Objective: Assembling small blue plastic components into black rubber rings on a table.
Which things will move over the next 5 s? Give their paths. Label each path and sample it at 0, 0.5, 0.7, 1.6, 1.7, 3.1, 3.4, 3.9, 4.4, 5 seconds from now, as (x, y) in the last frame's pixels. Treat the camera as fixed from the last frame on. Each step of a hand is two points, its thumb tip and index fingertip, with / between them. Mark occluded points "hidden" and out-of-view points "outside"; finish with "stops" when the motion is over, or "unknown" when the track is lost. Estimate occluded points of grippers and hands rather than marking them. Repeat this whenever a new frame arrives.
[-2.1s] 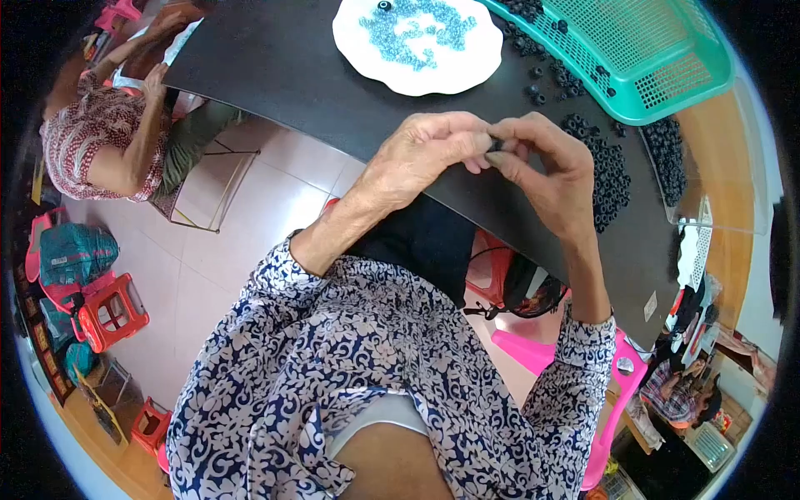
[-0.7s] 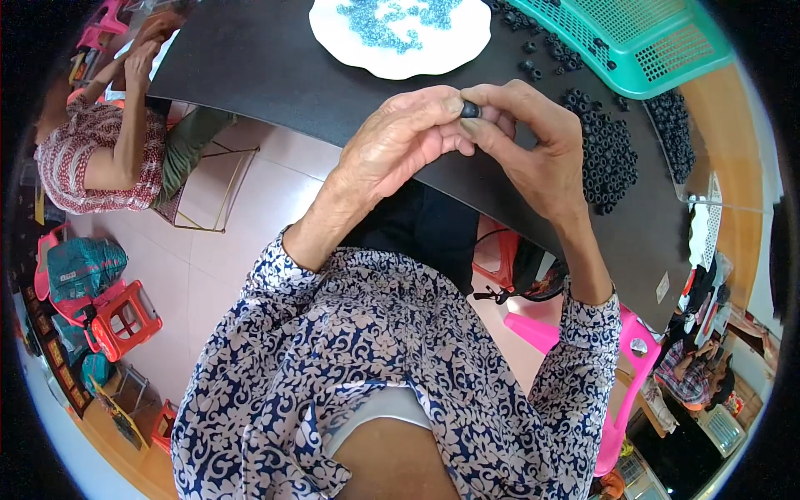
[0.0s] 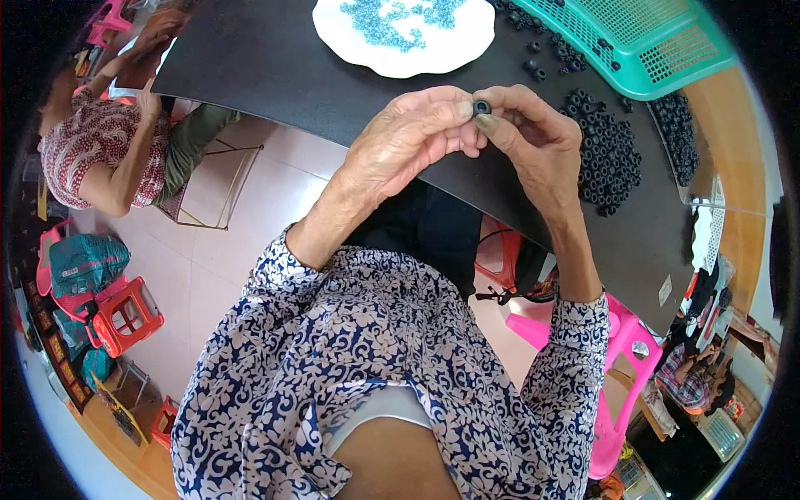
black rounded rubber ring: (481, 109) (481, 106) (487, 110) (486, 116) (484, 117) (503, 163) (506, 167) (504, 162) (479, 114) (514, 109)
small translucent blue plastic component: hidden hidden hidden hidden hidden hidden hidden hidden (494, 62) (519, 111)
left hand: (461, 101)/(482, 110) (464, 99)/(477, 114) (471, 99)/(483, 115) (470, 102)/(484, 121) (470, 100)/(485, 115) (496, 174)/(497, 165) (500, 181)/(501, 169) (500, 174)/(501, 160) (466, 116)/(483, 114) (509, 107)/(516, 113)
right hand: (482, 127)/(478, 101) (480, 128)/(479, 94) (480, 132)/(482, 96) (479, 137)/(479, 100) (479, 137)/(480, 99) (427, 6)/outside (446, 1)/outside (423, 27)/(418, 19) (498, 73)/(499, 57) (528, 119)/(525, 104)

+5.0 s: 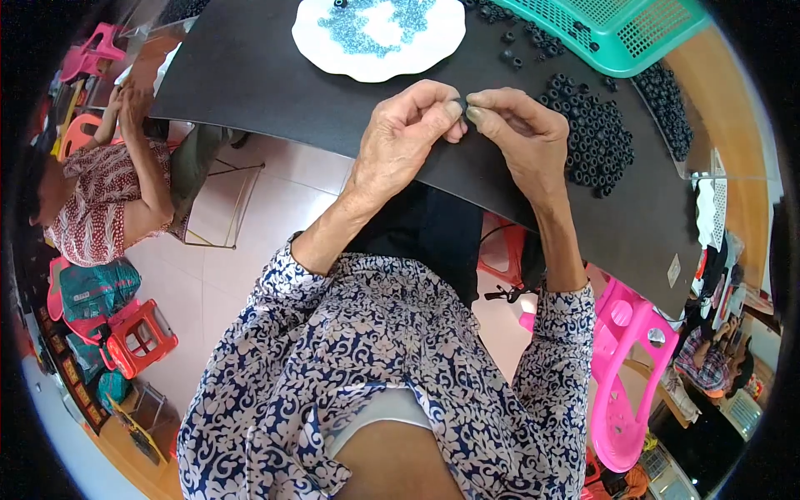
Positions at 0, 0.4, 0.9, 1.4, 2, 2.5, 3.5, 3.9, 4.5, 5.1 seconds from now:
black rounded rubber ring: (460, 105) (484, 109) (496, 119) (487, 124) (481, 110) (477, 109) (478, 109) (484, 112) (490, 113) (492, 110)
small black ring: hidden hidden hidden (555, 58) (515, 111) (505, 106) (495, 113) (497, 116) stops
left hand: (453, 104)/(465, 108) (481, 108)/(490, 114) (496, 122)/(501, 124) (483, 126)/(487, 129) (472, 110)/(483, 114) (472, 111)/(481, 115) (471, 109)/(482, 113) (480, 116)/(489, 116) stops
right hand: (478, 113)/(472, 98) (499, 116)/(493, 104) (600, 83)/(597, 73) (565, 66)/(558, 49) (517, 123)/(514, 106) (508, 122)/(504, 101) (504, 127)/(505, 107) stops

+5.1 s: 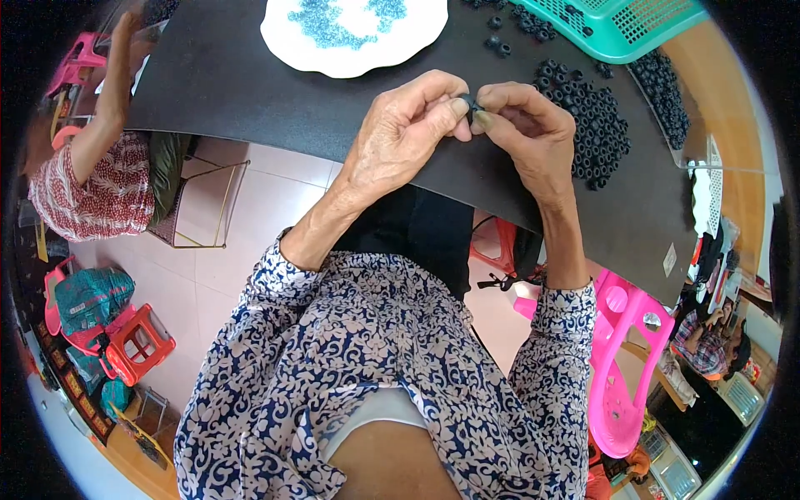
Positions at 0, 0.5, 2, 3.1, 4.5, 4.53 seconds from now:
left hand: (460, 105)/(468, 105) (462, 103)/(475, 109) (468, 105)/(477, 120) (459, 116)/(469, 121) (468, 110)/(472, 112) (464, 108)/(472, 111)
right hand: (483, 119)/(481, 100) (482, 120)/(479, 104) (476, 132)/(478, 90) (548, 28)/(545, 20) (477, 119)/(477, 79) (474, 120)/(473, 81)

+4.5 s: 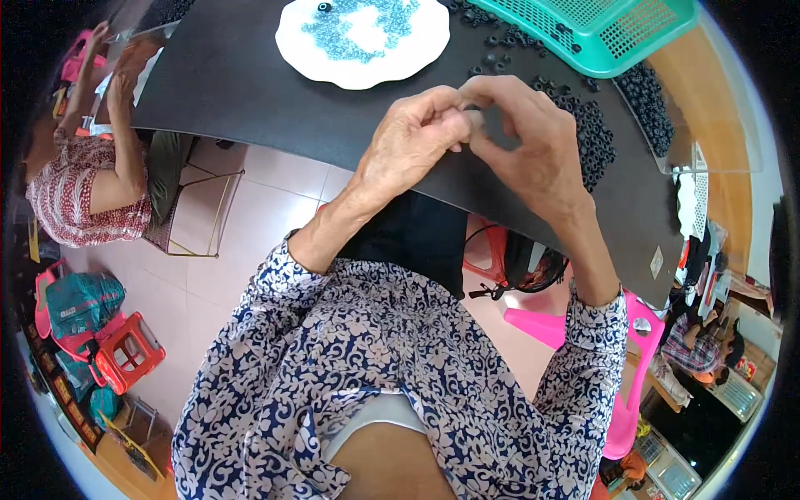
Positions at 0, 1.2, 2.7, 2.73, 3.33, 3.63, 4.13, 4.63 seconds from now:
black rounded rubber ring: (474, 110) (456, 128) (457, 130) (457, 130) (448, 131) (448, 132) (442, 103) (449, 104)
small translucent blue plastic component: hidden hidden hidden hidden hidden hidden (464, 75) (461, 107)
left hand: (470, 116)/(475, 119) (452, 140)/(457, 131) (451, 136)/(451, 132) (451, 137)/(451, 133) (444, 140)/(445, 133) (444, 141)/(445, 134) (436, 110)/(450, 104) (442, 104)/(454, 105)
right hand: (478, 126)/(479, 91) (393, 24)/(382, 12) (385, 7)/(369, 6) (389, 4)/(372, 3) (365, 21)/(354, 18) (367, 23)/(359, 15) (468, 83)/(467, 67) (467, 118)/(473, 108)

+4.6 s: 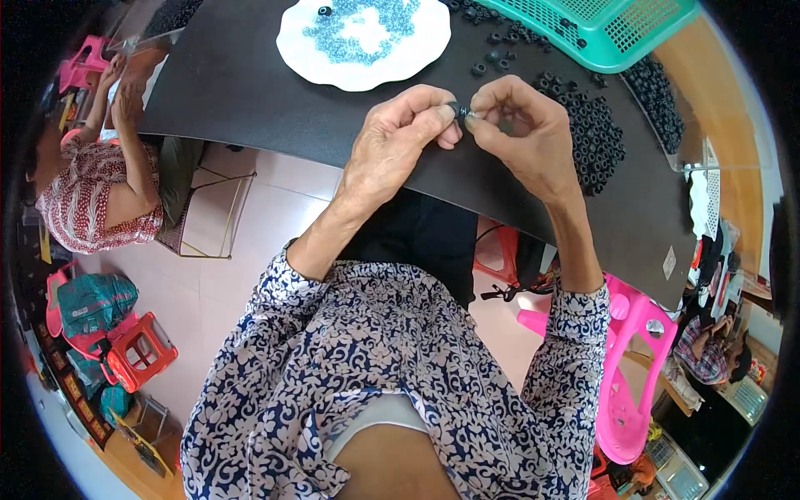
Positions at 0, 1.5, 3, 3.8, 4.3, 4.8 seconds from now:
black rounded rubber ring: (452, 109) (456, 107) (453, 113) (457, 124) (460, 130) (468, 137)
small black ring: hidden hidden (494, 89) (475, 134) (471, 136) (474, 145)
left hand: (444, 110)/(458, 110) (448, 105)/(462, 105) (450, 115)/(460, 119) (452, 125)/(462, 126) (456, 134)/(463, 129) (461, 135)/(473, 139)
right hand: (472, 123)/(478, 113) (470, 122)/(471, 106) (505, 100)/(496, 80) (478, 145)/(479, 125) (474, 149)/(476, 132) (471, 158)/(482, 141)

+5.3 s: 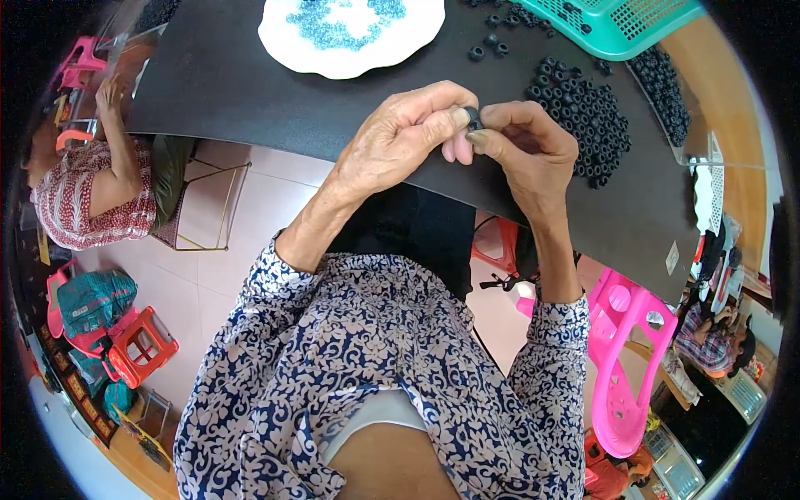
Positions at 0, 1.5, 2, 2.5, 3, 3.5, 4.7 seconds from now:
left hand: (465, 115)/(478, 123) (472, 135)/(480, 137) (467, 113)/(483, 127) (469, 117)/(476, 133) (448, 109)/(456, 124) (467, 122)/(476, 128) (472, 135)/(480, 138)
right hand: (474, 141)/(485, 120) (473, 144)/(485, 128) (497, 116)/(488, 110) (484, 126)/(482, 115) (472, 145)/(478, 119) (677, 99)/(675, 96) (572, 35)/(566, 27)

